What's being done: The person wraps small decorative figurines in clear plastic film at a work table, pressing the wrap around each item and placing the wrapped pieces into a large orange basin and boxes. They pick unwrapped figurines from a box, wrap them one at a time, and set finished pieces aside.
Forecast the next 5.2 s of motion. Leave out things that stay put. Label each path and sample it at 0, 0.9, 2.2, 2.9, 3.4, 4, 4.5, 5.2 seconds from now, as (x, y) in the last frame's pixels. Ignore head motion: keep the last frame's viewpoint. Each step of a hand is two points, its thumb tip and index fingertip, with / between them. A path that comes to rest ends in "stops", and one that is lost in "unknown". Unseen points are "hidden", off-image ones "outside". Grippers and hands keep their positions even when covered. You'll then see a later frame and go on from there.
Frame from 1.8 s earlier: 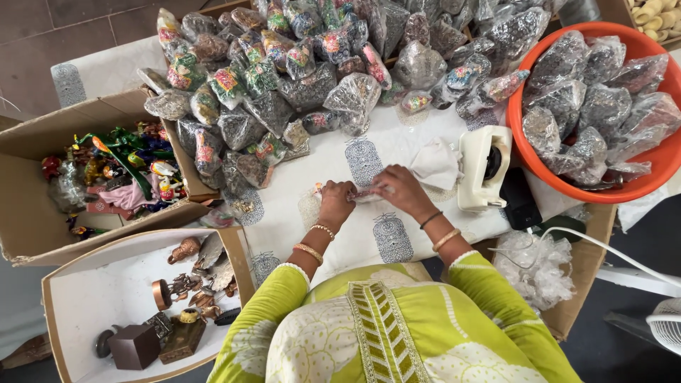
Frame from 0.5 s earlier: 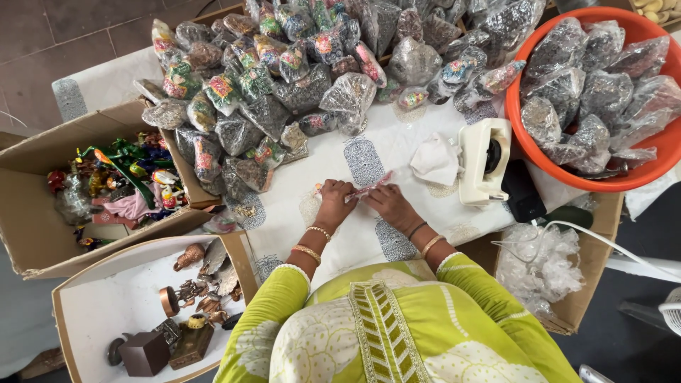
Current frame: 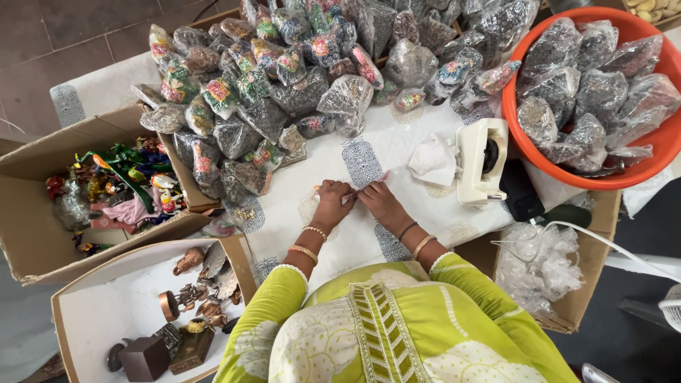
right hand: (367, 203)/(359, 196) (367, 189)/(367, 183) (376, 187)/(375, 184) (375, 183)/(374, 182) (500, 188)/(500, 182) (503, 190)/(506, 190) (509, 196)/(512, 196) (495, 202)/(495, 205)

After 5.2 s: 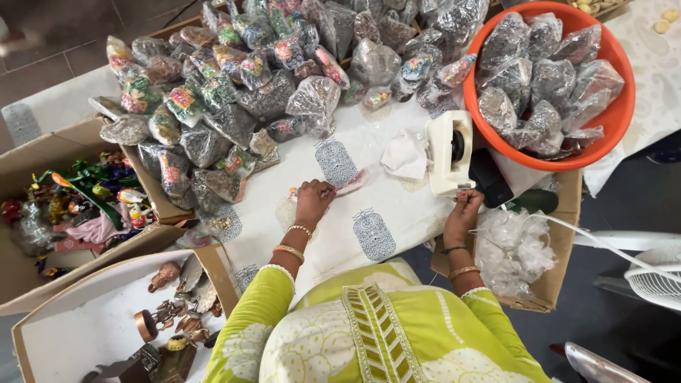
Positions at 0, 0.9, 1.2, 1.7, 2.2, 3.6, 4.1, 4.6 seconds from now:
left hand: (334, 194)/(333, 190) (331, 196)/(330, 193) (332, 196)/(330, 194) (331, 198)/(331, 194) (335, 202)/(330, 196) (333, 199)/(330, 191) (347, 202)/(344, 187) (349, 192)/(345, 187)
right hand: (463, 191)/(463, 194) (341, 205)/(344, 204) (335, 199)/(339, 196) (334, 195)/(338, 193) (335, 194)/(336, 189) (358, 197)/(348, 188) (350, 193)/(352, 186) (365, 177)/(367, 163)

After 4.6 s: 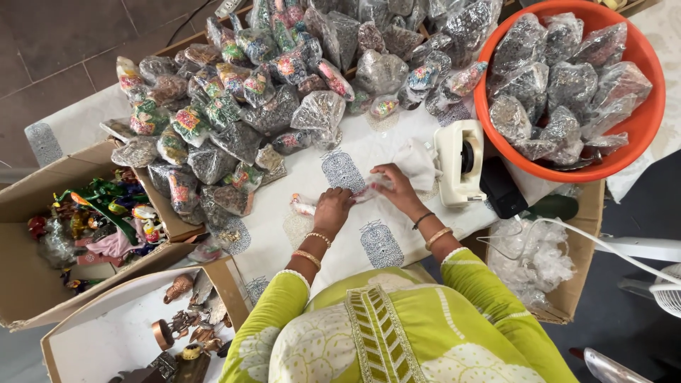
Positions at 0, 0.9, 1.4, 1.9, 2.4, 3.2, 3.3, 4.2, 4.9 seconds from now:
right hand: (370, 186)/(372, 172) (359, 208)/(360, 198) (362, 196)/(368, 186) (365, 199)/(372, 190) (367, 197)/(375, 189) (367, 199)/(364, 195) stops

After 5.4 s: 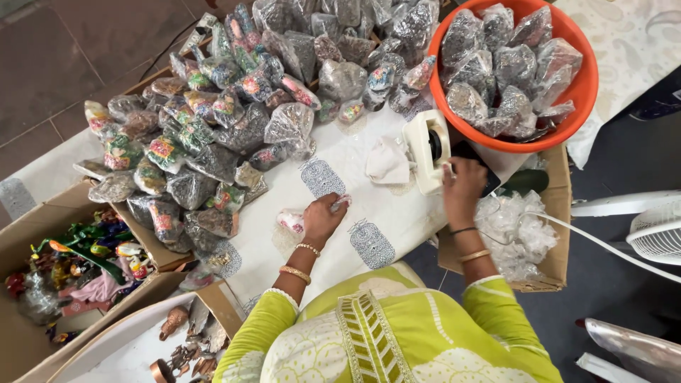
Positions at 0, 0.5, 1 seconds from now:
right hand: (444, 167)/(450, 160) (452, 175)/(456, 174) (456, 184)/(465, 175)

